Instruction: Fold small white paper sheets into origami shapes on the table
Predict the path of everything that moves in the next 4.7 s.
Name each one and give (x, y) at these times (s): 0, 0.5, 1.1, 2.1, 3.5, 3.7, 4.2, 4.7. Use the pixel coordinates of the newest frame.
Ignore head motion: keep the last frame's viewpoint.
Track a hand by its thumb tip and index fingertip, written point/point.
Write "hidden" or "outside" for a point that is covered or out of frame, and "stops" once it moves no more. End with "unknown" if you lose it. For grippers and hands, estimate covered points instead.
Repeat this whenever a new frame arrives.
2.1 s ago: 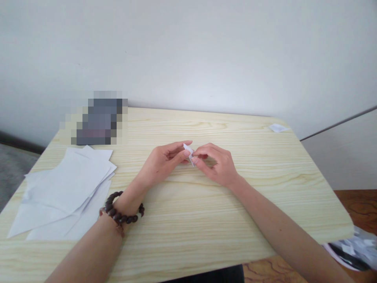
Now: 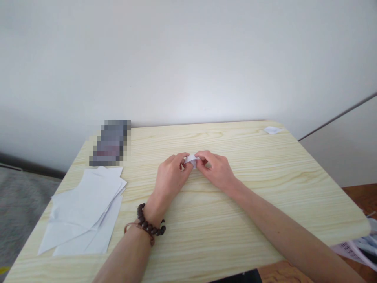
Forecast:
small white origami boat: (192, 160) (191, 160) (192, 162) (194, 169) (195, 168) (194, 164) (194, 155) (193, 156)
left hand: (187, 163)/(189, 156) (189, 160)/(191, 152) (194, 161)/(192, 159) (197, 164)/(195, 165) (197, 164)/(196, 163) (192, 159)/(190, 159) (186, 152)/(182, 155) (193, 162)/(190, 162)
right hand: (198, 160)/(194, 159) (201, 162)/(193, 159) (200, 165)/(195, 163) (196, 165)/(196, 164) (197, 163)/(197, 166) (200, 159)/(199, 161) (206, 152)/(205, 153) (205, 155)/(203, 156)

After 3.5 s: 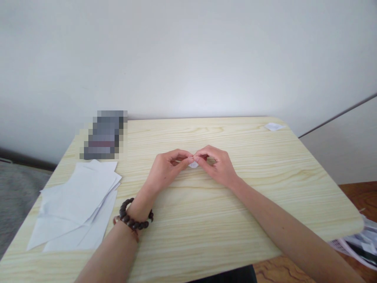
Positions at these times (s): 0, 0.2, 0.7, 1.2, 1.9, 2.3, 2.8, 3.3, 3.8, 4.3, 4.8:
small white origami boat: (193, 164) (193, 160) (192, 151) (191, 152) (191, 155) (192, 156) (193, 161) stops
left hand: (195, 160)/(194, 159) (190, 155)/(188, 155) (184, 148)/(179, 150) (191, 158)/(188, 158) (192, 159)/(186, 156) (189, 155)/(185, 145) (193, 163)/(192, 162) (189, 160)/(192, 156) (189, 159)/(189, 161) (191, 165)/(192, 156) (190, 161)/(191, 159)
right hand: (196, 159)/(195, 162) (199, 155)/(197, 156) (205, 148)/(204, 148) (204, 151)/(201, 152) (195, 158)/(195, 158) (198, 156)/(194, 147) (195, 163)/(193, 163) (197, 158)/(195, 160) (199, 157)/(196, 156) (202, 154)/(197, 152) (199, 163)/(194, 160)

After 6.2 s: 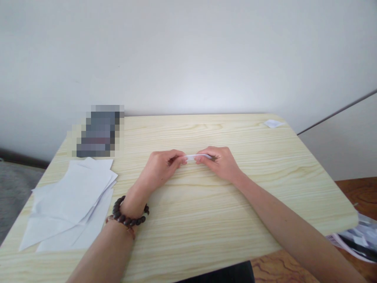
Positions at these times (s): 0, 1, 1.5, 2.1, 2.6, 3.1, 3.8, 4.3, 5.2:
left hand: (186, 158)/(186, 161) (184, 158)/(184, 154) (182, 156)/(184, 154) (182, 159)/(185, 161) (184, 161)/(185, 159) (186, 164)/(188, 158) (189, 163)/(188, 157) (188, 163)/(188, 160) (177, 156)/(178, 157)
right hand: (195, 158)/(195, 161) (199, 156)/(193, 151) (201, 155)/(196, 154) (200, 159)/(195, 161) (198, 157)/(195, 158) (196, 161)/(193, 158) (194, 163)/(191, 158) (196, 163)/(192, 162) (201, 155)/(199, 152)

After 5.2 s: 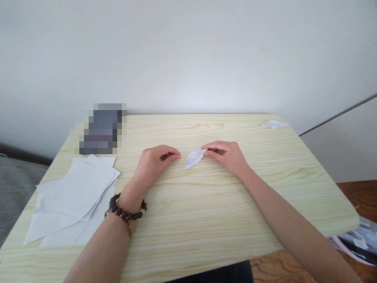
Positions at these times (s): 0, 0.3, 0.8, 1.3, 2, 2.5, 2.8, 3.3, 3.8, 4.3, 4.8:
small white origami boat: (194, 159) (191, 155) (192, 154) (194, 149) (216, 143) (278, 134) (279, 131) stops
left hand: (179, 155)/(180, 156) (181, 158)/(181, 156) (183, 156)/(183, 156) (173, 149)/(177, 147) (181, 156)/(184, 149) (182, 155)/(183, 144) unknown
right hand: (203, 154)/(200, 151) (202, 153)/(200, 152) (202, 151)/(198, 150) (206, 145)/(204, 144) (227, 140)/(224, 140) (289, 136)/(288, 136) (289, 134)/(293, 131) (216, 145)/(211, 142) (204, 148)/(199, 145) stops

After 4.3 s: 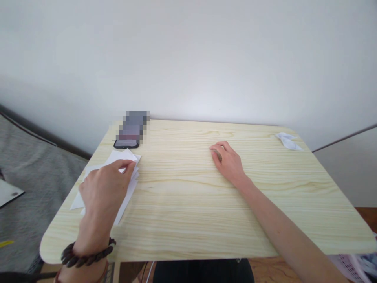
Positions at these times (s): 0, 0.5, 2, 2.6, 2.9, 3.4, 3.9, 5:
white square paper sheet: (115, 175) (119, 165) (206, 156) stops
left hand: (133, 163)/(129, 165) (139, 147)/(135, 147) (201, 149)/(201, 150) (195, 141)/(204, 148) (204, 154)/(203, 154) (204, 152)/(203, 154) (203, 151)/(202, 157) (203, 153)/(202, 153)
right hand: (214, 153)/(210, 150) (214, 153)/(210, 150) (217, 153)/(214, 153) (221, 157)/(210, 157) (221, 159)/(208, 153) (214, 156)/(210, 153) stops

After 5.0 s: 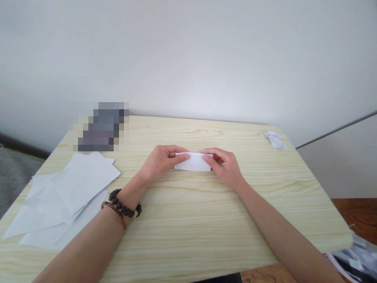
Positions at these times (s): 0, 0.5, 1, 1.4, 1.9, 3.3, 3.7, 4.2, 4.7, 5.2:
white square paper sheet: (194, 162) (193, 161) (194, 161) (194, 161) (194, 166) (196, 164) (198, 166) (196, 173) (191, 164) (193, 166)
left hand: (190, 156)/(189, 156) (189, 153)/(189, 156) (190, 153)/(190, 155) (190, 154)/(192, 155) (193, 159)/(194, 161) (186, 158)/(190, 159) (185, 157)/(188, 159) (193, 164)/(195, 166) (183, 155)/(183, 158) (186, 159)/(187, 161)
right hand: (204, 157)/(199, 154) (204, 157)/(199, 154) (204, 157)/(199, 154) (200, 158)/(196, 155) (198, 160)/(197, 164) (203, 161)/(200, 162) (205, 160)/(203, 162) (199, 166)/(197, 168) (211, 160)/(212, 164) (204, 162)/(202, 165)

